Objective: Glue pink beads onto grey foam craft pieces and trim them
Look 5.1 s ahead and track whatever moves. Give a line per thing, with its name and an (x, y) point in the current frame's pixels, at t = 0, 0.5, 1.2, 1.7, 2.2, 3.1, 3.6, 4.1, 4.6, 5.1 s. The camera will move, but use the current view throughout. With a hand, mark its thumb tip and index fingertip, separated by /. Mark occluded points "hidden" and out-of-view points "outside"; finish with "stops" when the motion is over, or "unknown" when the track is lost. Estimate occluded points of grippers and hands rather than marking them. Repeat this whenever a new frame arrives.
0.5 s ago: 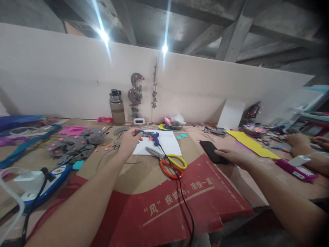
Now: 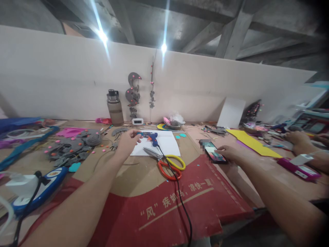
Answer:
small teal foam piece: (139, 133) (138, 133) (138, 132) (137, 131) (126, 122) (150, 134) (146, 134) (145, 133) (144, 134) hidden
left hand: (141, 135)/(141, 133) (142, 135)/(142, 133) (141, 134)/(141, 133) (140, 132)/(140, 132) (128, 123)/(128, 122) (149, 133)/(149, 133) (147, 133)/(145, 133) (146, 134)/(146, 129) (144, 134)/(145, 132) (153, 137)/(156, 137)
right hand: (214, 150)/(218, 152) (218, 144)/(219, 151) unknown

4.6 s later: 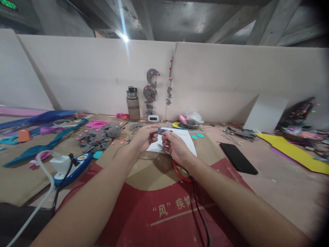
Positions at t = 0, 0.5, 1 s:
left hand: (160, 130)/(160, 128) (169, 134)/(172, 134) (166, 136)/(170, 138)

